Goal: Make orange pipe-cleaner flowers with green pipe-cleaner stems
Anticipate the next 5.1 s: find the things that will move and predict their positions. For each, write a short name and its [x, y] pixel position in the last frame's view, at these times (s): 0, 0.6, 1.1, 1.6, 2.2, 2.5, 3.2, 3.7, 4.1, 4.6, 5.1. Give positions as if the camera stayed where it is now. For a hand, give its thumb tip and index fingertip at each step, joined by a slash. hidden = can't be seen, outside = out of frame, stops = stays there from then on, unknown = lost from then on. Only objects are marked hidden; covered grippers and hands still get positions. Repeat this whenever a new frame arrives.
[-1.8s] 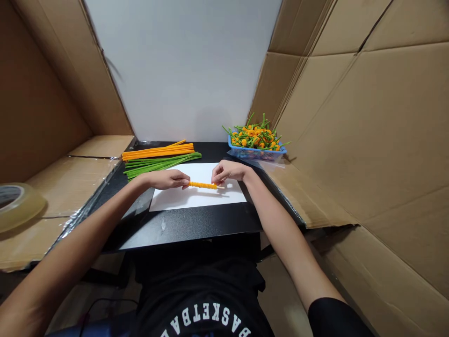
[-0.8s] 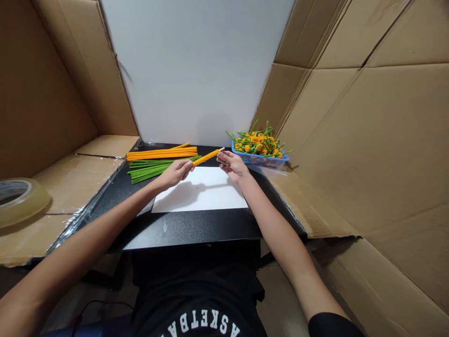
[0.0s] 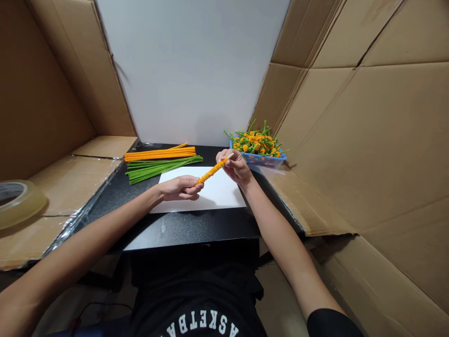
coiled orange pipe cleaner: [212, 171] [209, 163] [209, 164] [204, 166] [203, 166] [201, 168] [199, 172] stops
thin wooden stick: [215, 168] [212, 160] [212, 161] [207, 166] [205, 166] [204, 166] hidden hidden hidden hidden hidden
left hand: [202, 182]/[195, 190] [201, 170]/[202, 180] [202, 176]/[196, 183] [190, 170]/[189, 173] [185, 170]/[187, 171] [187, 172]/[187, 178] [182, 176]/[188, 177] [190, 176]/[189, 178] [190, 177]/[189, 181] [192, 178]/[192, 183] [189, 181]/[191, 185]
right hand: [223, 161]/[225, 162] [217, 151]/[222, 153] [219, 152]/[219, 153] [214, 167]/[214, 164] [217, 163]/[214, 167] [215, 163]/[213, 168] [210, 169]/[208, 173] [203, 172]/[203, 178] [200, 175]/[202, 182] [199, 175]/[201, 184] [203, 173]/[204, 181]

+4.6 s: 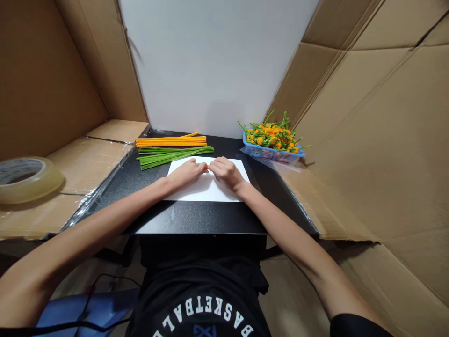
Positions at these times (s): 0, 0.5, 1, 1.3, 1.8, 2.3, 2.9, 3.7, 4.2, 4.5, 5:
left hand: [202, 169]/[201, 173] [198, 170]/[201, 175] [198, 170]/[210, 159] [198, 172]/[211, 157] [198, 173]/[212, 162] [201, 167]/[208, 157] [195, 160]/[198, 161] [205, 164]/[203, 162] [204, 164]/[203, 170] [197, 167]/[203, 169] [207, 171]/[209, 162]
right hand: [210, 166]/[210, 174] [214, 164]/[214, 172] [210, 166]/[209, 171] [209, 168]/[208, 174] [207, 172]/[207, 178] [211, 165]/[211, 171] [211, 164]/[217, 158] [212, 161]/[212, 166] [211, 162]/[210, 165] [211, 162]/[212, 166] [211, 163]/[212, 168]

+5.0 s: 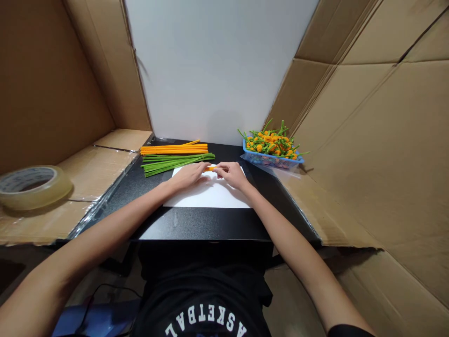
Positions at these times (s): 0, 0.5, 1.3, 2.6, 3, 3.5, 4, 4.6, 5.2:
coiled orange pipe cleaner: [211, 168] [204, 170] [192, 172] [192, 172] [197, 173] [200, 165] [200, 171] [205, 173] [204, 169]
green pipe cleaner: hidden hidden hidden [212, 122] [230, 156] [252, 154] [256, 158] [233, 146] [224, 132]
left hand: [209, 178]/[211, 169] [208, 176]/[205, 177] [185, 164]/[183, 162] [203, 139]/[203, 142] [200, 172]/[199, 173] [206, 163]/[205, 165] [211, 162]/[209, 167] [211, 159]/[211, 171] [211, 158]/[211, 169]
right hand: [213, 170]/[214, 175] [213, 172]/[215, 182] [236, 171]/[237, 171] [192, 168]/[193, 174] [211, 160]/[217, 160] [214, 156]/[218, 157] [211, 160]/[214, 162] [213, 155]/[216, 161] [213, 154]/[214, 156]

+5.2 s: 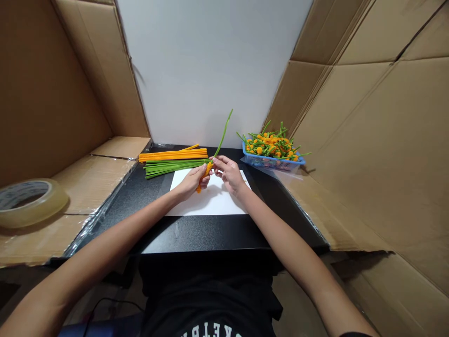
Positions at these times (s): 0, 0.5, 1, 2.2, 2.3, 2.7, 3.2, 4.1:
green pipe cleaner: [223, 137] [232, 130] [224, 136] [226, 142] [222, 145] [216, 153] [217, 155] [220, 161]

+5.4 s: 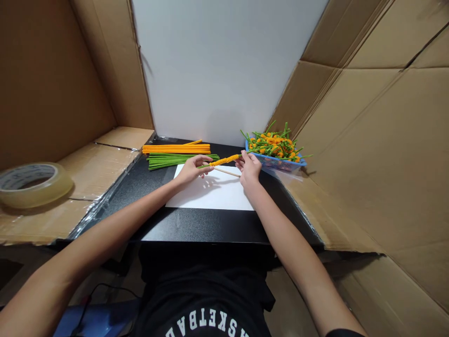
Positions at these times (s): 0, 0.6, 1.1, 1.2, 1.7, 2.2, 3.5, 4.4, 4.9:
coiled orange pipe cleaner: [224, 161] [196, 154] [191, 157] [191, 157] [198, 160] [197, 161] [185, 152] [205, 166] [206, 168]
green pipe cleaner: [232, 158] [210, 160] [208, 159] [207, 159] [212, 170] [207, 178] [223, 153] [210, 177] [212, 178]
left hand: [215, 168]/[212, 161] [213, 164]/[210, 156] [211, 161]/[207, 160] [211, 161]/[207, 160] [209, 156]/[206, 159] [203, 169]/[199, 161] [196, 156]/[191, 154] [209, 168]/[208, 172] [207, 170]/[206, 173]
right hand: [241, 147]/[244, 155] [213, 156]/[218, 163] [213, 158]/[218, 165] [213, 159]/[218, 165] [232, 154]/[233, 151] [218, 161]/[217, 151] [223, 157]/[223, 152] [225, 159]/[218, 158] [228, 160]/[219, 160]

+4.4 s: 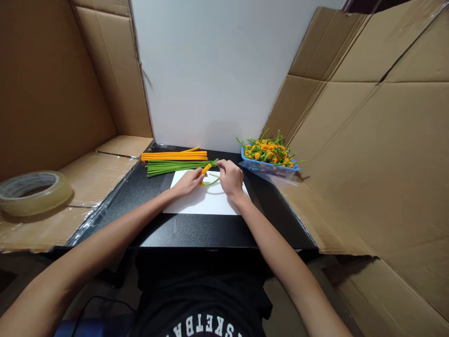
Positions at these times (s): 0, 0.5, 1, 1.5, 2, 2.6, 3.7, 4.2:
coiled orange pipe cleaner: [203, 172] [203, 175] [202, 178] [203, 177] [203, 179] [204, 183] [204, 166] [204, 168]
green pipe cleaner: [208, 183] [209, 184] [210, 189] [210, 187] [211, 190] [212, 193] [207, 180] [206, 184]
left hand: [206, 174]/[205, 179] [204, 176]/[203, 179] [208, 174]/[206, 174] [207, 173]/[205, 176] [208, 174]/[206, 177] [210, 180]/[206, 182] [207, 168]/[206, 166] [208, 169]/[206, 167]
right hand: [221, 166]/[215, 165] [224, 167]/[215, 167] [221, 168]/[212, 168] [221, 167]/[213, 167] [219, 167]/[212, 168] [214, 170]/[211, 166] [218, 164]/[214, 166] [212, 167]/[211, 167]

